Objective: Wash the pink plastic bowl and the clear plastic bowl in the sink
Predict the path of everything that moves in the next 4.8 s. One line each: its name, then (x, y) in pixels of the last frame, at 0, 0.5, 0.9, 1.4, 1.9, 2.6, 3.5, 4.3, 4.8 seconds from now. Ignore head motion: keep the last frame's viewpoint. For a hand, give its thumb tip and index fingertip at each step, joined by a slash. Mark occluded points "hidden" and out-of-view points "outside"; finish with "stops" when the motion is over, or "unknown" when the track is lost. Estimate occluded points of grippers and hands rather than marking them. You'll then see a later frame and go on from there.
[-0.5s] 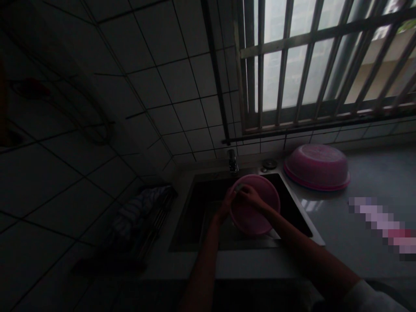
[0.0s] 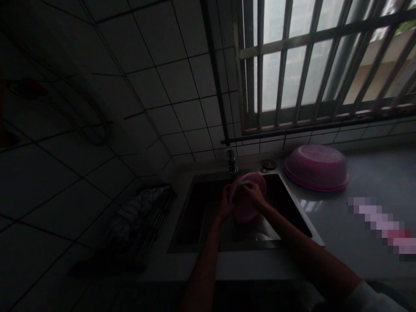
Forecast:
pink plastic bowl: (248, 198) (243, 196) (256, 200) (258, 204) stops
small dark scrubbing sponge: (244, 185) (248, 182) (241, 197) (242, 187) (239, 200) (238, 196) (232, 210) (245, 190) (245, 187)
left hand: (241, 202)/(232, 185) (242, 202)/(232, 185) (241, 198)/(235, 185) (237, 194)/(238, 186) stops
right hand: (242, 186)/(241, 186) (247, 180)/(247, 181) (241, 190)/(240, 191) (241, 191)/(240, 190) (237, 198)/(237, 197) (237, 197)/(236, 197) (232, 210)/(231, 209) (242, 189)/(241, 188) (243, 187)/(242, 187)

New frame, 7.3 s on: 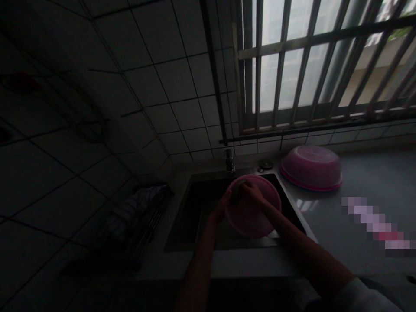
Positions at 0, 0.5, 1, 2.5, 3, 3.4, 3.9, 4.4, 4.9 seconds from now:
small dark scrubbing sponge: (238, 189) (238, 189) (235, 193) (236, 193) (233, 203) (229, 209) (231, 207) stops
right hand: (239, 187)/(238, 188) (238, 188)/(238, 189) (236, 192)/(234, 193) (236, 192)/(235, 191) (233, 195)/(232, 195) (228, 209)/(227, 208) (229, 206)/(229, 204) (229, 203)/(228, 201) (228, 206)/(228, 205)

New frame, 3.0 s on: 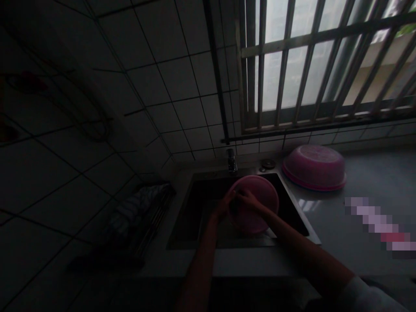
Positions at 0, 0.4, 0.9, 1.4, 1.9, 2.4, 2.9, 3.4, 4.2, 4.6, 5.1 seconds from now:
small dark scrubbing sponge: (235, 202) (230, 208) (233, 206) (231, 202) (230, 205) (231, 206) (231, 205) (232, 202) (242, 187) (239, 193) (233, 202)
right hand: (235, 194)/(234, 194) (229, 209)/(228, 207) (231, 205)/(230, 203) (231, 202)/(230, 201) (230, 205)/(229, 204) (230, 207)/(229, 207) (230, 206)/(228, 205) (230, 204)/(229, 203) (240, 186)/(240, 186) (237, 191)/(237, 192) (233, 199)/(232, 199)

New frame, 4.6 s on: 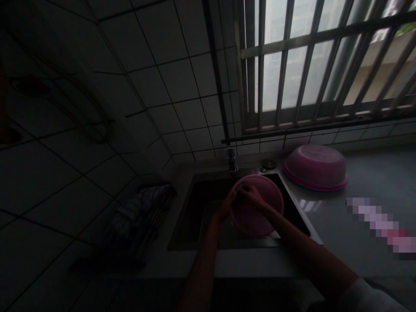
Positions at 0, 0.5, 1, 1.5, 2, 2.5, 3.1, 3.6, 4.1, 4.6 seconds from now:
small dark scrubbing sponge: (240, 193) (235, 202) (234, 203) (232, 207) (233, 200) (232, 205) (236, 200) (236, 198) (235, 200) (238, 194)
right hand: (238, 192)/(238, 193) (234, 199)/(234, 199) (233, 201)/(232, 201) (231, 205)/(230, 203) (233, 197)/(233, 197) (232, 204)/(231, 203) (235, 196)/(234, 196) (235, 195)/(235, 196) (234, 198)/(232, 197) (237, 193)/(236, 193)

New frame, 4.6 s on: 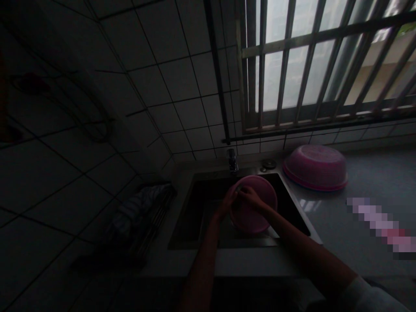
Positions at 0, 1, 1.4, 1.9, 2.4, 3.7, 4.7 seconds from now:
small dark scrubbing sponge: (238, 193) (232, 203) (235, 204) (236, 202) (239, 190) (239, 195) (232, 208)
right hand: (237, 192)/(236, 193) (231, 204)/(230, 202) (233, 204)/(233, 203) (234, 203)/(234, 201) (237, 191)/(237, 191) (236, 195)/(235, 195) (230, 207)/(230, 207)

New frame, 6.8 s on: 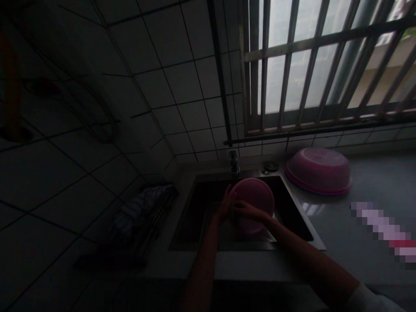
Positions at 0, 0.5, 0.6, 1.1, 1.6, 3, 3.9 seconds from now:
small dark scrubbing sponge: (233, 209) (233, 207) (236, 202) (235, 204) (235, 207) (238, 208) (240, 199)
left hand: (236, 194)/(235, 187) (236, 194)/(239, 190) (236, 193)/(239, 189) (236, 194)/(239, 189) (239, 196)/(238, 190) (239, 196)/(243, 193) (237, 194)/(241, 191)
right hand: (231, 208)/(230, 208) (233, 204)/(233, 205) (236, 199)/(235, 201) (234, 200)/(234, 203) (234, 206)/(234, 206) (237, 203)/(236, 204) (237, 197)/(237, 199)

